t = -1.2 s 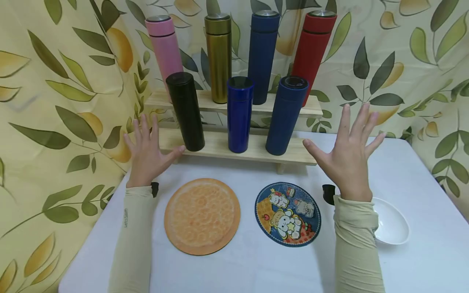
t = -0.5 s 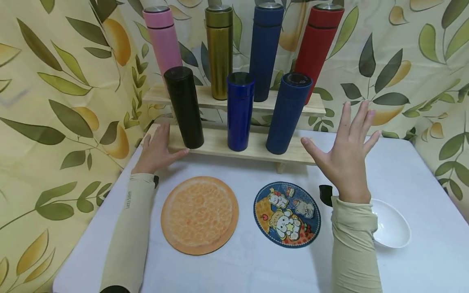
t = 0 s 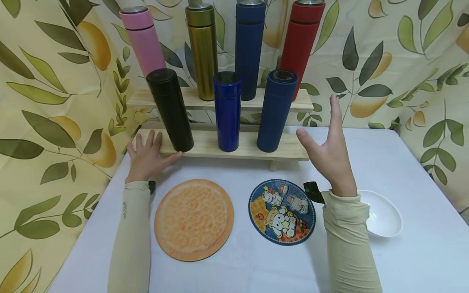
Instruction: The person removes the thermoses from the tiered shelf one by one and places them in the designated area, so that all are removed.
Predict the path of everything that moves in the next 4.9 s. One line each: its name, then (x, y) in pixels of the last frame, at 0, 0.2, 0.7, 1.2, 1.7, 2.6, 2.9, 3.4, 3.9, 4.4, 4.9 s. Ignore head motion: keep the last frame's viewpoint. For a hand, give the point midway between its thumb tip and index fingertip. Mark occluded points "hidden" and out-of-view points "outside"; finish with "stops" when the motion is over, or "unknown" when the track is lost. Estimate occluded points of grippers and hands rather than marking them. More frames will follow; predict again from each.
matte navy thermos with dark lid: (276, 111) (276, 111) (276, 111) (275, 110) (276, 110) (295, 104) (315, 101) (343, 102) (343, 110) (332, 120) (326, 111)
right hand: (323, 110) (318, 106) (296, 96) (283, 103) (278, 107) (296, 100) (315, 96) (343, 98) (347, 105) (336, 114) (330, 108)

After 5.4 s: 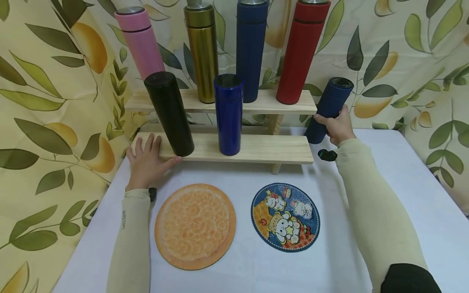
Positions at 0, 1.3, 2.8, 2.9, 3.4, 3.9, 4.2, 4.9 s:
glossy royal blue thermos: (229, 115) (229, 115) (229, 114) (230, 114) (230, 115) (238, 113) (249, 112) (288, 113)
right hand: (332, 109) (347, 73) (234, 99) (233, 99) (233, 98) (242, 95) (252, 93) (294, 93)

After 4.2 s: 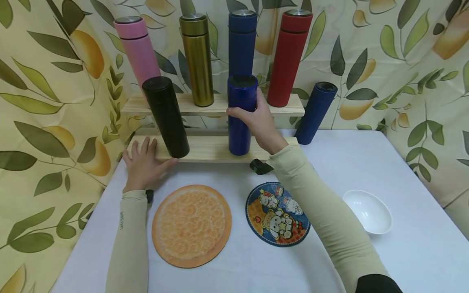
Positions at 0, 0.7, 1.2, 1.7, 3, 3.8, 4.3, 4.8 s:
glossy royal blue thermos: (241, 115) (278, 115) (302, 116) (327, 118) (345, 123) (341, 115) stops
right hand: (244, 96) (283, 96) (308, 96) (333, 98) (352, 102) (354, 98) (356, 96) (367, 82)

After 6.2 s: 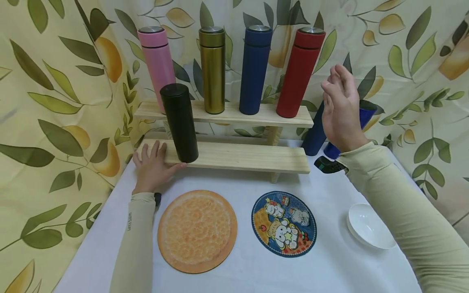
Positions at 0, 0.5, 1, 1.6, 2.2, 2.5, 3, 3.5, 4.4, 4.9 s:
black thermos: (180, 123) (180, 123) (180, 123) (180, 123) (181, 122) (181, 123) (187, 121) (212, 118) (255, 118) (278, 117)
right hand: (339, 74) (288, 86) (239, 94) (200, 104) (183, 105) (183, 109) (189, 104) (214, 100) (260, 99) (286, 98)

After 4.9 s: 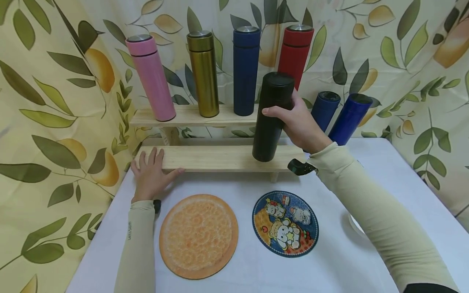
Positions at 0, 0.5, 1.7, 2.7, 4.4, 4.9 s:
black thermos: (271, 116) (296, 118) (354, 130) (383, 135) (374, 123) (372, 123)
right hand: (277, 97) (302, 97) (360, 108) (389, 113) (390, 108) (391, 109)

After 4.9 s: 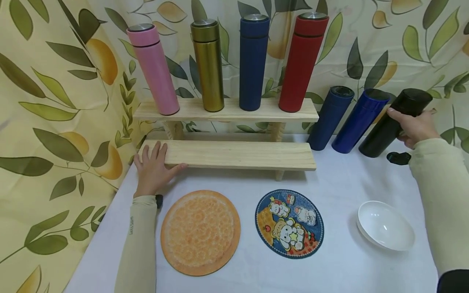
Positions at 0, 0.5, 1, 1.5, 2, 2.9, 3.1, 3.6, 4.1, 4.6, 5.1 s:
black thermos: (393, 123) (396, 126) (424, 122) stops
red thermos with silver lid: (302, 62) (302, 62) (302, 62) (302, 62) (302, 64) (313, 66) (314, 67) (342, 61) (366, 69) (362, 93) (350, 117)
right hand: (410, 106) (432, 85) (423, 53) (344, 42) (313, 36) (323, 43) (326, 44) (356, 35) (380, 43) (375, 68) (362, 92)

